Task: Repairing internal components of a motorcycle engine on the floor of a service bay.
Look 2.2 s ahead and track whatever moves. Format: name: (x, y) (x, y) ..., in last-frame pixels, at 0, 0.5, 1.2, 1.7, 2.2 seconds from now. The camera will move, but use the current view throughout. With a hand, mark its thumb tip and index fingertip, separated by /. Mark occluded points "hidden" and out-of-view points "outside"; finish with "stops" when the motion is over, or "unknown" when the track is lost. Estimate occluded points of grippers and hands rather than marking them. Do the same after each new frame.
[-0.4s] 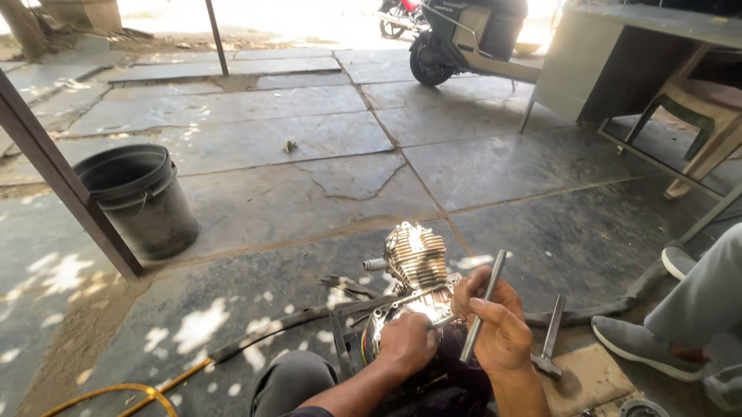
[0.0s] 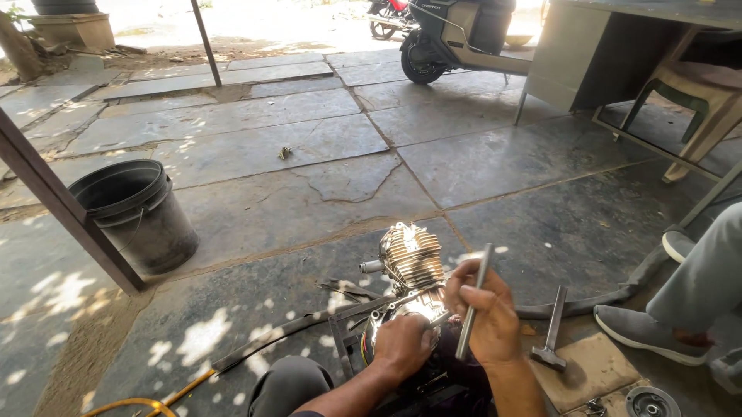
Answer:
metal T-handle socket wrench: (473, 303) (455, 280) (459, 298) (466, 297) (474, 310)
right hand: (471, 288)/(464, 274) (454, 286)/(450, 278) (472, 281)/(446, 295) (437, 278)/(439, 301) (468, 310)/(466, 317)

